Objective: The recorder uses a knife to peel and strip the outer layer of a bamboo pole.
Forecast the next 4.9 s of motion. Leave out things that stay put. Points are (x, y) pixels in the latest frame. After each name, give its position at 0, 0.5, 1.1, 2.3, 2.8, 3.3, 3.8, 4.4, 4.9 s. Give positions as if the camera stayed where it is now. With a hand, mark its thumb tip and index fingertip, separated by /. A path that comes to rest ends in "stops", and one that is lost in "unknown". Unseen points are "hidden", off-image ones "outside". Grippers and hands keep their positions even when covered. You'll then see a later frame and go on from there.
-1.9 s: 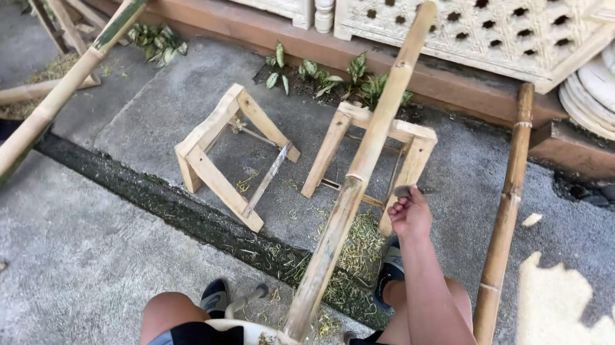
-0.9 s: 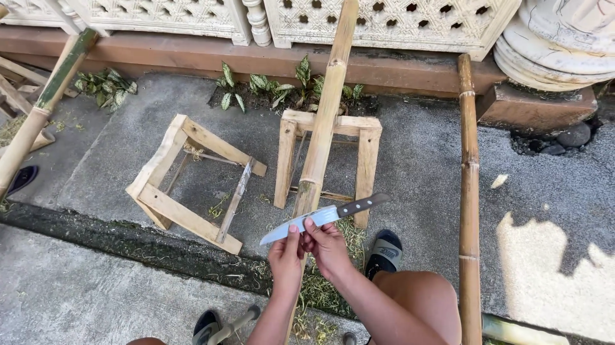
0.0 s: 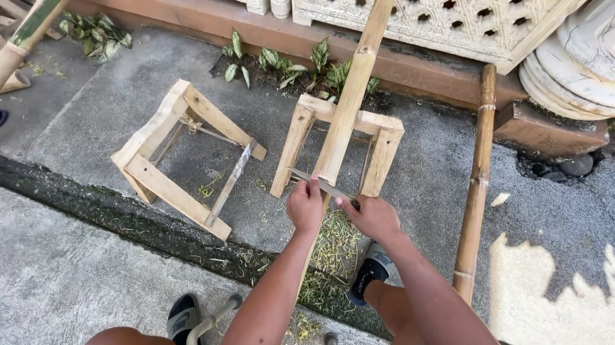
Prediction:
kitchen knife with dark handle: (335, 193) (342, 195) (345, 195) (347, 182) (345, 175) (357, 167) (353, 170) (343, 219) (341, 218)
pale scraped bamboo pole: (325, 180) (325, 180) (325, 180) (325, 180) (331, 181) (335, 191) (333, 196) (325, 198) (325, 198)
left hand: (315, 175)/(316, 191) (334, 158)/(327, 158) (338, 164)/(331, 160) (321, 197)/(302, 180) (333, 239)/(318, 227) (332, 247)/(320, 236) (334, 248)/(318, 237) (330, 207)/(324, 195) (336, 183)/(328, 181)
right hand: (338, 200)/(360, 215) (338, 202)/(363, 219) (337, 201)/(361, 221) (343, 193)/(364, 217) (340, 187)/(363, 213) (349, 175)/(360, 202) (348, 180)/(365, 204) (331, 223)/(353, 238) (330, 218)/(349, 239)

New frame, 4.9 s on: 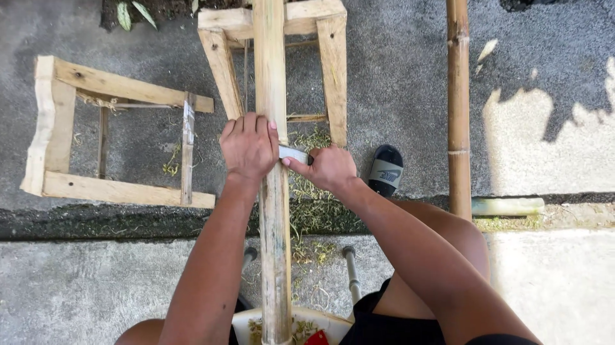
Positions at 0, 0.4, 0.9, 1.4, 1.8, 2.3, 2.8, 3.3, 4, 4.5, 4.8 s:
kitchen knife with dark handle: (296, 155) (297, 151) (296, 146) (299, 142) (307, 136) (301, 139) (304, 141) (304, 136) (301, 138) stops
left hand: (271, 121)/(264, 122) (283, 112)/(270, 120) (276, 110)/(260, 102) (284, 102)/(268, 100) (306, 94)/(275, 101) (297, 96)/(266, 106) (299, 107)/(270, 106) (307, 93)/(273, 102) (294, 99)/(266, 108) (294, 109)/(262, 114) (292, 104)/(267, 107)
right hand: (284, 161)/(318, 172) (284, 156)/(313, 174) (284, 153)/(318, 168) (289, 149)/(318, 168) (296, 137)/(318, 164) (289, 142)/(314, 164) (292, 145)/(319, 162) (293, 135)/(308, 165) (289, 142)/(310, 163) stops

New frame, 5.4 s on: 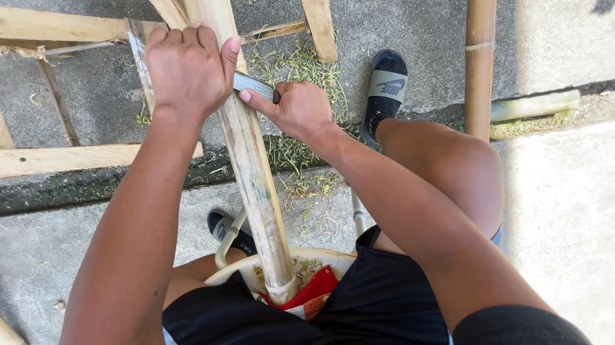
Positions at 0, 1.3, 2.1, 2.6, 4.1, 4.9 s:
kitchen knife with dark handle: (256, 87) (255, 73) (256, 80) hidden (279, 72) (274, 71)
right hand: (243, 97)/(282, 116) (242, 80)/(273, 113) (241, 88)/(277, 116) (261, 56)/(272, 97) (269, 84)/(318, 96) (264, 78)/(306, 108)

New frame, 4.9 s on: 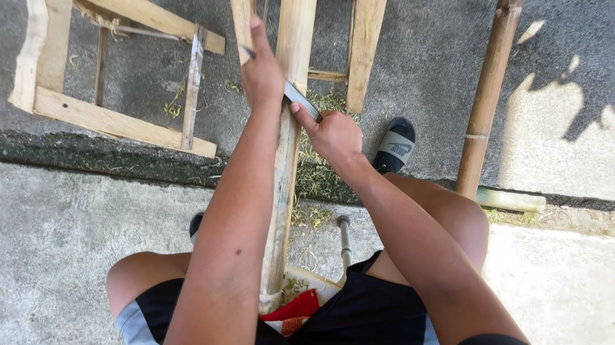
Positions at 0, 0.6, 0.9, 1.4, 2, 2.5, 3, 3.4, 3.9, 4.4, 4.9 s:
left hand: (253, 25)/(277, 71) (261, 24)/(278, 71) (261, 37)/(278, 77) (261, 29)/(280, 74) (259, 37)/(278, 76) (264, 32)/(287, 75) (257, 50)/(280, 67) (257, 54)/(283, 67) (264, 47)/(285, 70) (261, 32)/(281, 61) (265, 55)/(288, 74)
right hand: (294, 106)/(321, 136) (292, 107)/(320, 134) (295, 106)/(322, 138) (293, 109)/(322, 136) (296, 109)/(333, 133) (297, 99)/(327, 131) (300, 112)/(343, 130) (299, 111)/(342, 130) (297, 115)/(341, 136) (299, 107)/(337, 133) (301, 117)/(343, 138)

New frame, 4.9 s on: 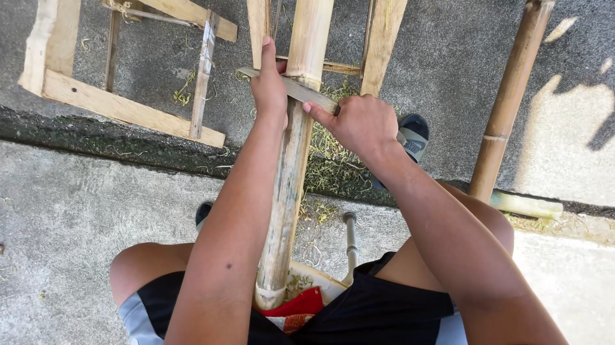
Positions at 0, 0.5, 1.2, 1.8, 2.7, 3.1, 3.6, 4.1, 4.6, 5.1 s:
kitchen knife with dark handle: (312, 98) (315, 82) (316, 96) (319, 87) (319, 100) (325, 90) (326, 95) (327, 93) (302, 29) (369, 47)
pale scraped bamboo pole: (303, 80) (303, 80) (303, 80) (303, 80) (303, 80) (303, 80) (303, 80) (303, 80) (303, 80) (301, 95)
left hand: (267, 43)/(291, 63) (268, 26)/(293, 57) (265, 42)/(292, 63) (282, 13)/(299, 59) (279, 45)/(299, 82) (293, 10)/(303, 61) (289, 27)/(298, 72) (298, 28)/(305, 74) (315, 0)/(307, 50) (283, 91)/(310, 111)
right hand: (304, 111)/(348, 134) (305, 103)/(348, 123) (308, 109)/(355, 129) (311, 95)/(345, 127) (312, 113)/(355, 135) (312, 103)/(345, 131) (314, 108)/(353, 132) (321, 104)/(351, 135) (316, 83)/(336, 115) (378, 60)/(375, 109)

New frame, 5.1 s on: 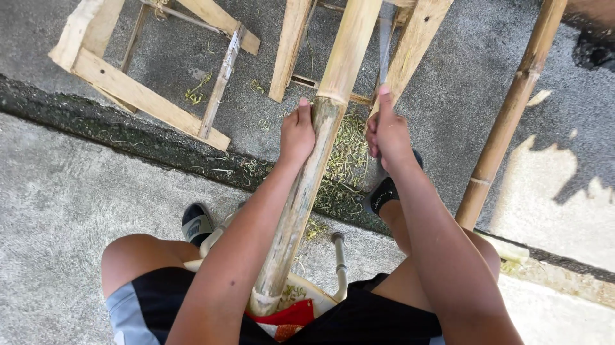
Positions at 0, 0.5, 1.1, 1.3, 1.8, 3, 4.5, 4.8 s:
kitchen knife with dark handle: (382, 79) (333, 125) (339, 119) (340, 126) (343, 117) (338, 122) (342, 125) (336, 121)
pale scraped bamboo pole: (332, 99) (323, 113) stops
left hand: (306, 100)/(321, 123) (296, 83)/(317, 117) (311, 57)/(322, 102) (305, 81)/(327, 117) (307, 65)/(326, 105) (292, 66)/(321, 100) (300, 74)/(316, 109) (304, 54)/(315, 97)
right hand: (388, 89)/(378, 127) (326, 139)/(370, 156) (327, 131)/(360, 160) (330, 137)/(371, 158) (327, 126)/(369, 148) (328, 136)/(367, 159) (332, 132)/(373, 152) (327, 132)/(357, 157)

